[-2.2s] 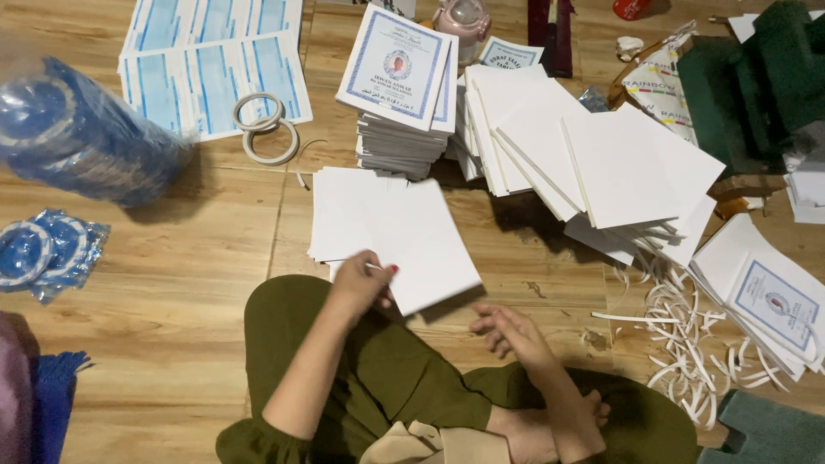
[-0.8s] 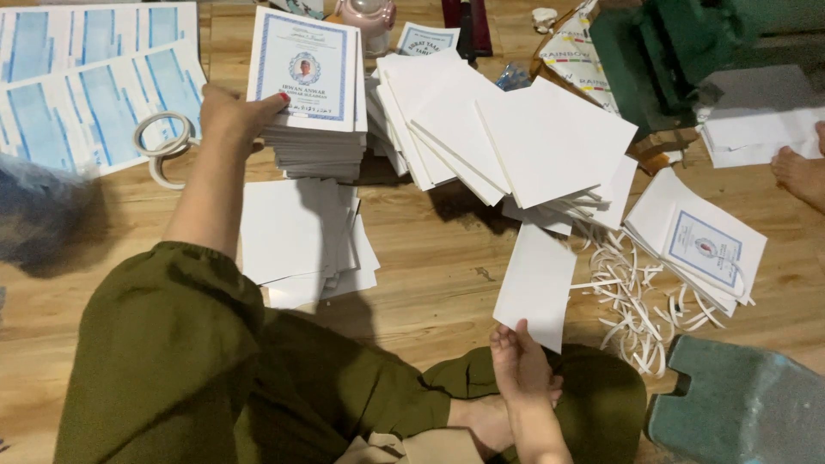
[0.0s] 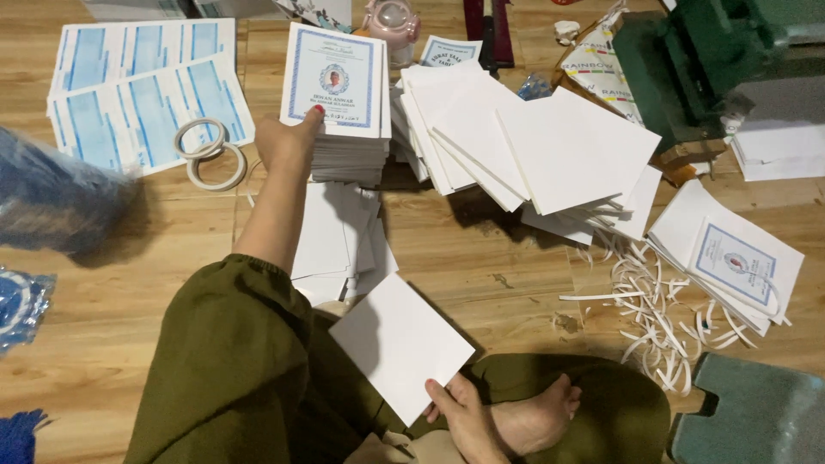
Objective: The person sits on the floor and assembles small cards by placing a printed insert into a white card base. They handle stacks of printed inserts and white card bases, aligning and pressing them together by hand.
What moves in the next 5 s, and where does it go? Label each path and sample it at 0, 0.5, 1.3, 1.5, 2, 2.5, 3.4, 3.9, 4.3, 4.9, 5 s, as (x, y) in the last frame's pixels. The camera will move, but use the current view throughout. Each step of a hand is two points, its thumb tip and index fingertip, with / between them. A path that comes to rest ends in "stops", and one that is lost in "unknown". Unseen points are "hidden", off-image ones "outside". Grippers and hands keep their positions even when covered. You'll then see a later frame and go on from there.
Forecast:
blank white card: (401, 347) (515, 256) stops
small stack of blue-bordered printed inserts: (335, 81) (334, 84) (348, 97) (347, 98) (390, 244) (439, 308) (441, 316) (456, 296) (449, 300) stops
left hand: (316, 115)/(294, 126) (313, 125)/(302, 128) (344, 154)/(317, 173) (329, 141)/(326, 164) (258, 187)/(330, 212) (420, 300)/(388, 301) (425, 310)/(393, 297) (418, 304)/(396, 293) (414, 301)/(401, 310) (415, 294)/(403, 306) (421, 300)/(405, 306)
right hand: (431, 388)/(422, 383) (459, 310)/(454, 307) (364, 134)/(370, 156) (355, 132)/(367, 158) (428, 272)/(428, 263) (466, 317)/(469, 312) (464, 320)/(484, 320) (448, 333)/(447, 329) (406, 346)/(409, 345) stops

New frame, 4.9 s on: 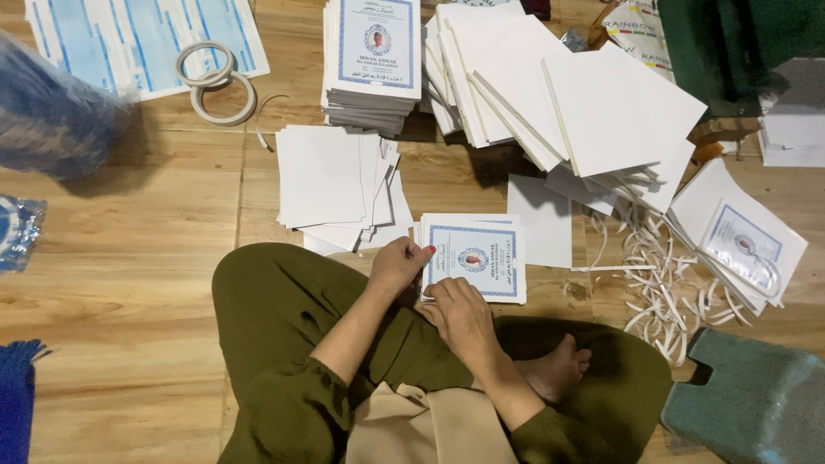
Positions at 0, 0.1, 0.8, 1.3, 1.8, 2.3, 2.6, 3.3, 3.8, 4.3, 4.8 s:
blank white card: (540, 222) (540, 222) (540, 222) (540, 222) (540, 222) (540, 222) (550, 224) (574, 274) (491, 244) (489, 248) (514, 238)
small stack of blue-bordered printed inserts: (473, 258) (470, 258) (472, 256) (468, 256) (476, 253) (489, 248) (486, 247) (446, 249) stops
left hand: (431, 251)/(417, 262) (437, 257)/(419, 262) (439, 257)/(421, 260) (439, 257)/(421, 261) (438, 256)/(421, 261) (461, 303)/(451, 224) (457, 300)/(449, 220) (504, 266)/(495, 271) (433, 257)/(431, 254) (425, 252)/(420, 257) (420, 257)/(416, 250)
right hand: (423, 303)/(428, 300) (424, 297)/(425, 298) (429, 290)/(433, 293) (469, 311)/(468, 312) (699, 324)/(713, 340) (532, 245)/(581, 246) (552, 261)/(574, 264) (641, 266)/(649, 241) (532, 266)/(540, 262) (533, 265)/(534, 264) (557, 269)/(547, 270)

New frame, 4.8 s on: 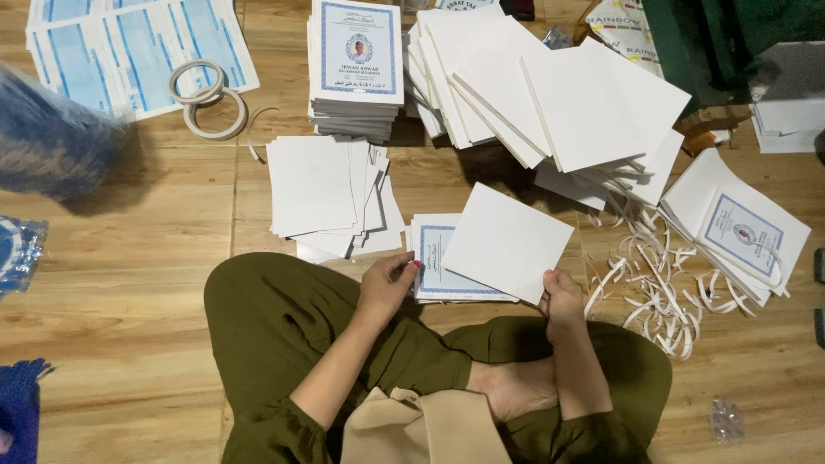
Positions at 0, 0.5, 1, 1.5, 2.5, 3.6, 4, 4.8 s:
blank white card: (507, 242) (502, 242) (473, 259) stops
right hand: (553, 272)/(544, 272) (551, 265)/(546, 267) (532, 265)/(531, 268) (528, 266)/(534, 267) (525, 265)/(532, 266) (524, 263)/(531, 264) stops

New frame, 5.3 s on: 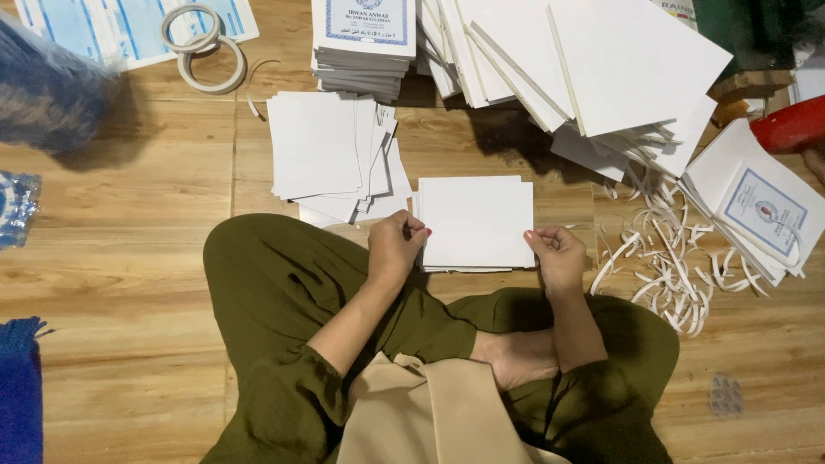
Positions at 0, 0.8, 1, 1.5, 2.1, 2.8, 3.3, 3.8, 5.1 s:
blank white card: (478, 224) (477, 224) (476, 224) (475, 223) (470, 215) (475, 210) (486, 221) (487, 227) (520, 241)
small stack of blue-bordered printed inserts: (464, 269) (464, 269) (464, 269) (464, 269) (479, 276) (492, 274) (469, 218) stops
left hand: (427, 236)/(422, 232) (463, 269)/(443, 233) (465, 269)/(442, 235) (463, 268)/(442, 233) (428, 244)/(402, 220) (441, 254)/(418, 217) (438, 248)/(425, 236) (432, 243)/(427, 241) (444, 259)/(442, 241)
right hand: (528, 232)/(537, 232) (528, 232)/(535, 232) (528, 232)/(534, 232) (494, 270)/(527, 232) (517, 245)/(524, 239) (511, 247)/(527, 231) (550, 237)/(569, 229) (823, 201)/(818, 194) (573, 254)/(575, 253)

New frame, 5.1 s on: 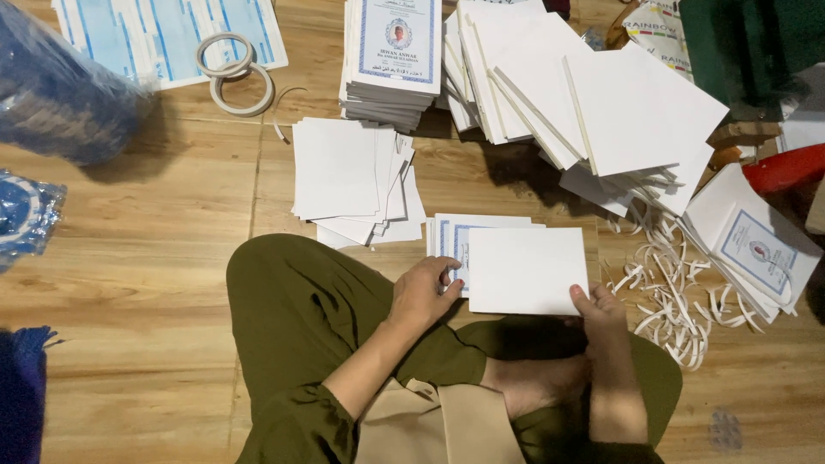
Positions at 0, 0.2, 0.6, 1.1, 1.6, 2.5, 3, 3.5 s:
blank white card: (527, 271) (596, 267) (623, 269) (597, 267) (594, 268) (632, 285) (579, 271) (569, 269)
left hand: (458, 285)/(456, 268) (464, 303)/(462, 275) (489, 299)/(488, 271) (480, 297)/(477, 266) (479, 296)/(478, 265) (550, 299)/(556, 273) (502, 304)/(514, 275) (482, 303)/(493, 274)
right hand: (579, 285)/(580, 284) (646, 292)/(646, 290) (668, 299)/(671, 302) (555, 291)/(570, 286) (612, 279)/(623, 285) (669, 324)/(665, 307) (615, 307)/(607, 289) (614, 304)/(609, 284)

